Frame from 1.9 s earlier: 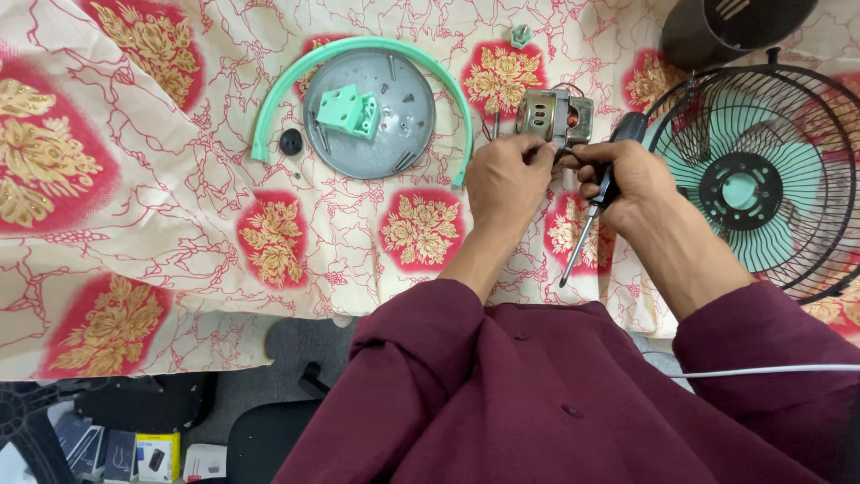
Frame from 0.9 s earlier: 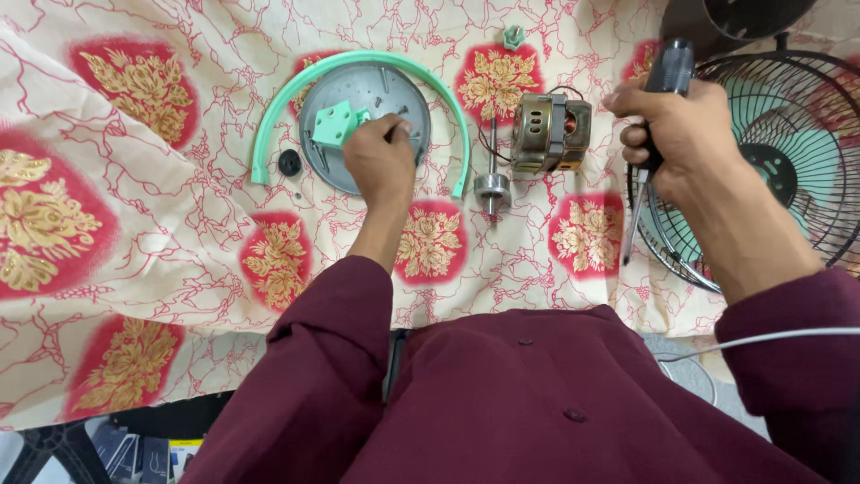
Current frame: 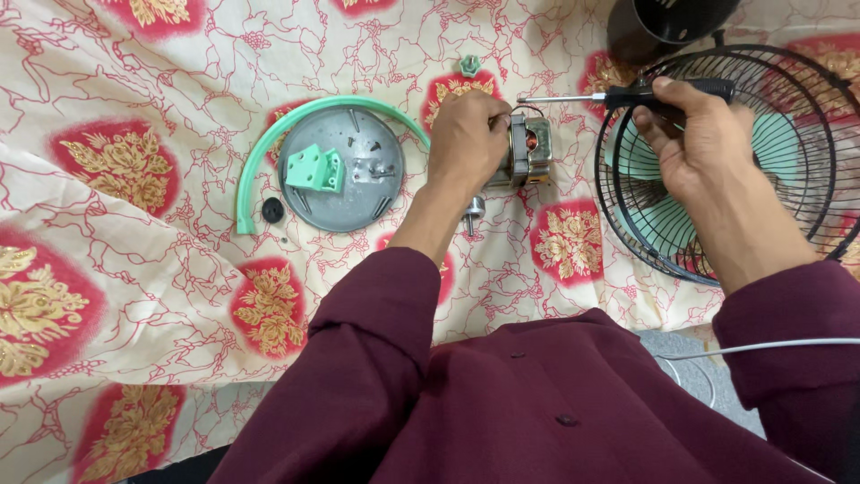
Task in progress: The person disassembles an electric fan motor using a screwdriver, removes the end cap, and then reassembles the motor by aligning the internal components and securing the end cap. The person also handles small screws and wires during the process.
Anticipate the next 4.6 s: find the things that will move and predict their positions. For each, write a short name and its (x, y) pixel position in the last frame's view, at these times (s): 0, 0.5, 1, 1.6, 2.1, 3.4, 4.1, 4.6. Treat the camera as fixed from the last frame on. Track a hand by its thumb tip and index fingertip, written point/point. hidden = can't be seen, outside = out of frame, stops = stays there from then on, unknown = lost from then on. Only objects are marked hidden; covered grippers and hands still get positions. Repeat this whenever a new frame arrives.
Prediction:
black-handled screwdriver: (625, 97) (641, 105) (635, 114) (628, 117) (627, 122) (630, 118) stops
fan motor body with copper stator coils: (515, 151) (507, 162) (504, 170) stops
left hand: (504, 116)/(509, 107) (502, 126)/(504, 123) (497, 132)/(500, 128) stops
right hand: (667, 81)/(678, 86) (697, 80)/(717, 81) (691, 92)/(722, 84) (681, 86)/(707, 89) (682, 96)/(712, 93) (711, 72)/(692, 108) (700, 75)/(699, 120) (692, 97)/(673, 101)

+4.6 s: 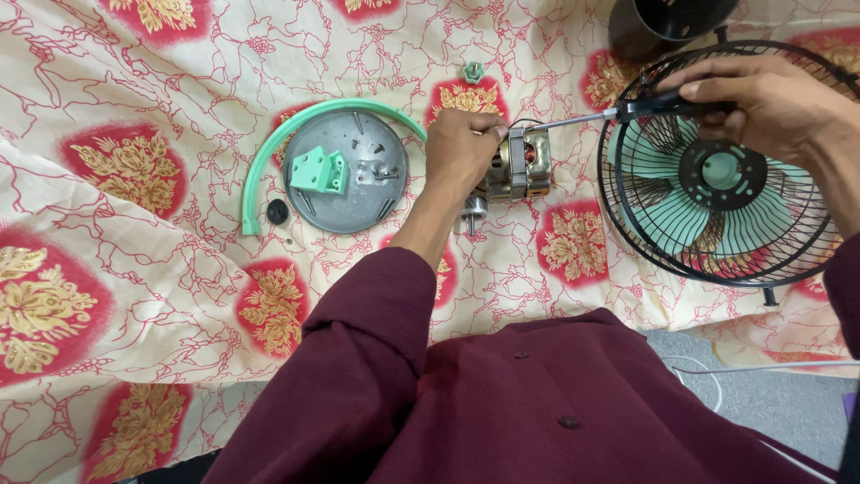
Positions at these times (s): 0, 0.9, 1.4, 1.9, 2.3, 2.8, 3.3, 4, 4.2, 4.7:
right hand: (694, 89)/(675, 94) (703, 81)/(689, 69) (705, 64)/(699, 98) (715, 60)/(698, 66) (715, 39)/(702, 72) (727, 38)/(701, 88) (726, 32)/(710, 70) (705, 64)/(705, 70) (714, 51)/(685, 71) (710, 33)/(695, 71)

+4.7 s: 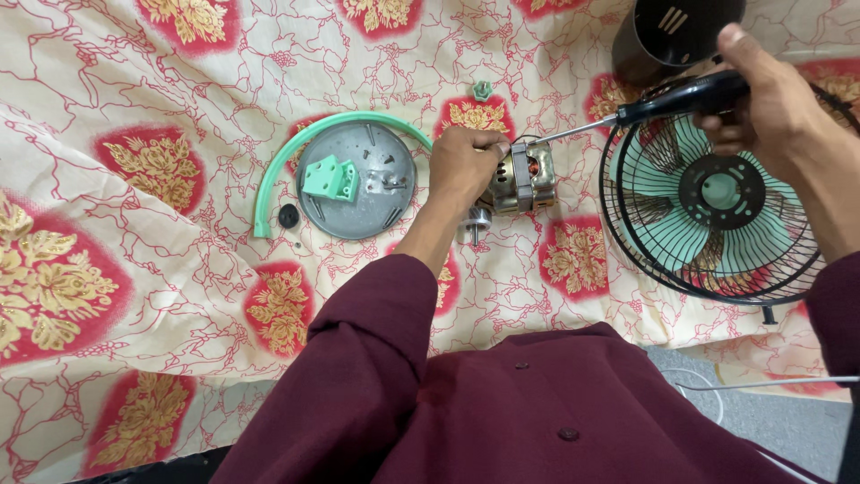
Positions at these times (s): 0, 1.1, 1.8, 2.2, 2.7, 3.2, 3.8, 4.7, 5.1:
right hand: (716, 58)/(702, 94) (713, 71)/(713, 86) (721, 70)/(707, 89) (693, 90)/(681, 110) (716, 51)/(678, 98) (703, 77)/(686, 85) (728, 50)/(709, 93) (721, 63)/(701, 103) (727, 51)/(708, 82)

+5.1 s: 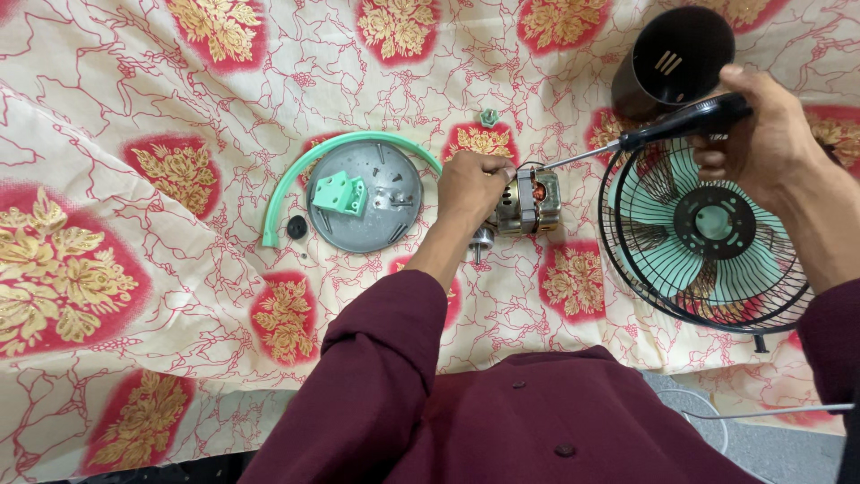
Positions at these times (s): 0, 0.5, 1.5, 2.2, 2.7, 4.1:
black-handled screwdriver: (638, 137) (641, 144) (640, 148) (639, 151) (650, 146) (548, 140)
right hand: (726, 89)/(708, 116) (720, 114)/(698, 114) (706, 108)/(696, 122) (715, 100)/(684, 131) (711, 128)/(704, 124) (549, 165)/(548, 162)

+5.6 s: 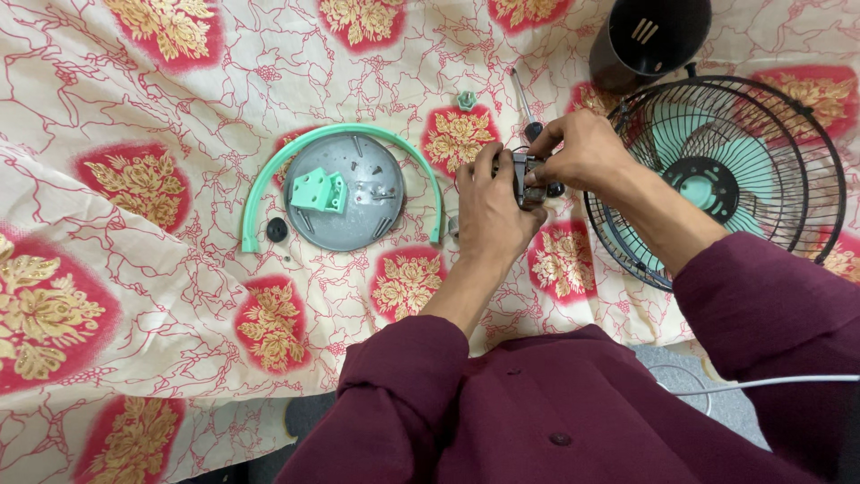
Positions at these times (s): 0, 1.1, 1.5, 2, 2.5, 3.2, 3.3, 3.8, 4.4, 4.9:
right hand: (534, 180)/(538, 155) (536, 182)/(546, 159) (535, 182)/(539, 156) (534, 178)/(540, 155) (533, 178)/(535, 150) (538, 155)/(535, 161) (536, 157)/(537, 163) (531, 181)/(535, 155) (529, 167)/(537, 165) (551, 153)/(544, 159)

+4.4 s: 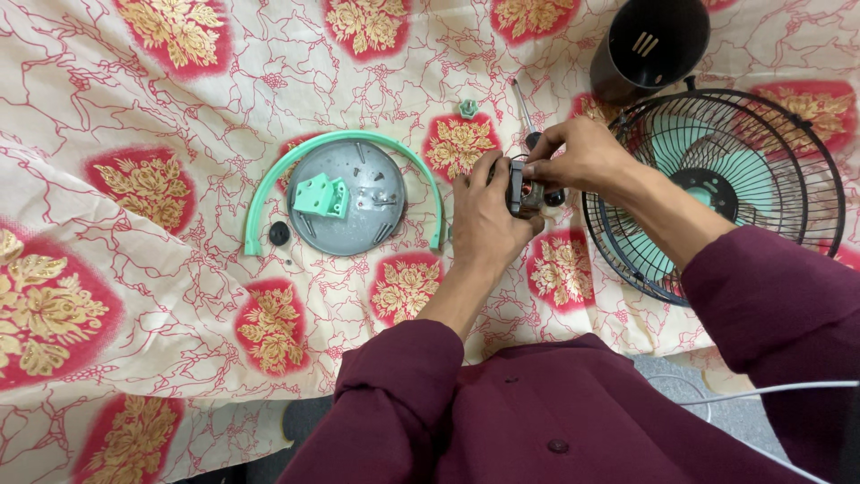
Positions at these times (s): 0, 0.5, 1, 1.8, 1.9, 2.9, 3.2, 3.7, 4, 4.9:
fan motor body with copper stator coils: (515, 187) (511, 185) (514, 194) (500, 195) (500, 195) (500, 195) (515, 184) (455, 165) (450, 159) (441, 145)
brass-colored motor end cap: (532, 194) (532, 194) (532, 194) (532, 194) (532, 194) (541, 193) (541, 190) (533, 171) (513, 192) (508, 188)
metal rotor with shaft: (454, 233) (454, 233) (454, 233) (454, 233) (454, 233) (454, 233) (454, 233) (454, 233) (454, 233) (475, 237)
left hand: (545, 225)/(503, 163) (541, 223)/(497, 158) (504, 173)/(498, 168) (495, 194)/(492, 182) (482, 194)/(478, 184) (484, 195)/(470, 155) (537, 210)/(512, 146) (444, 163)/(431, 141) (431, 154)/(422, 133) (415, 141)/(415, 114)
right hand: (528, 171)/(536, 170) (550, 158)/(543, 163) (547, 161)/(546, 167) (510, 193)/(506, 182) (512, 193)/(506, 173) (533, 229)/(528, 166) (543, 211)/(530, 158) (548, 176)/(558, 137) (525, 183)/(530, 150) (488, 248)/(455, 210)

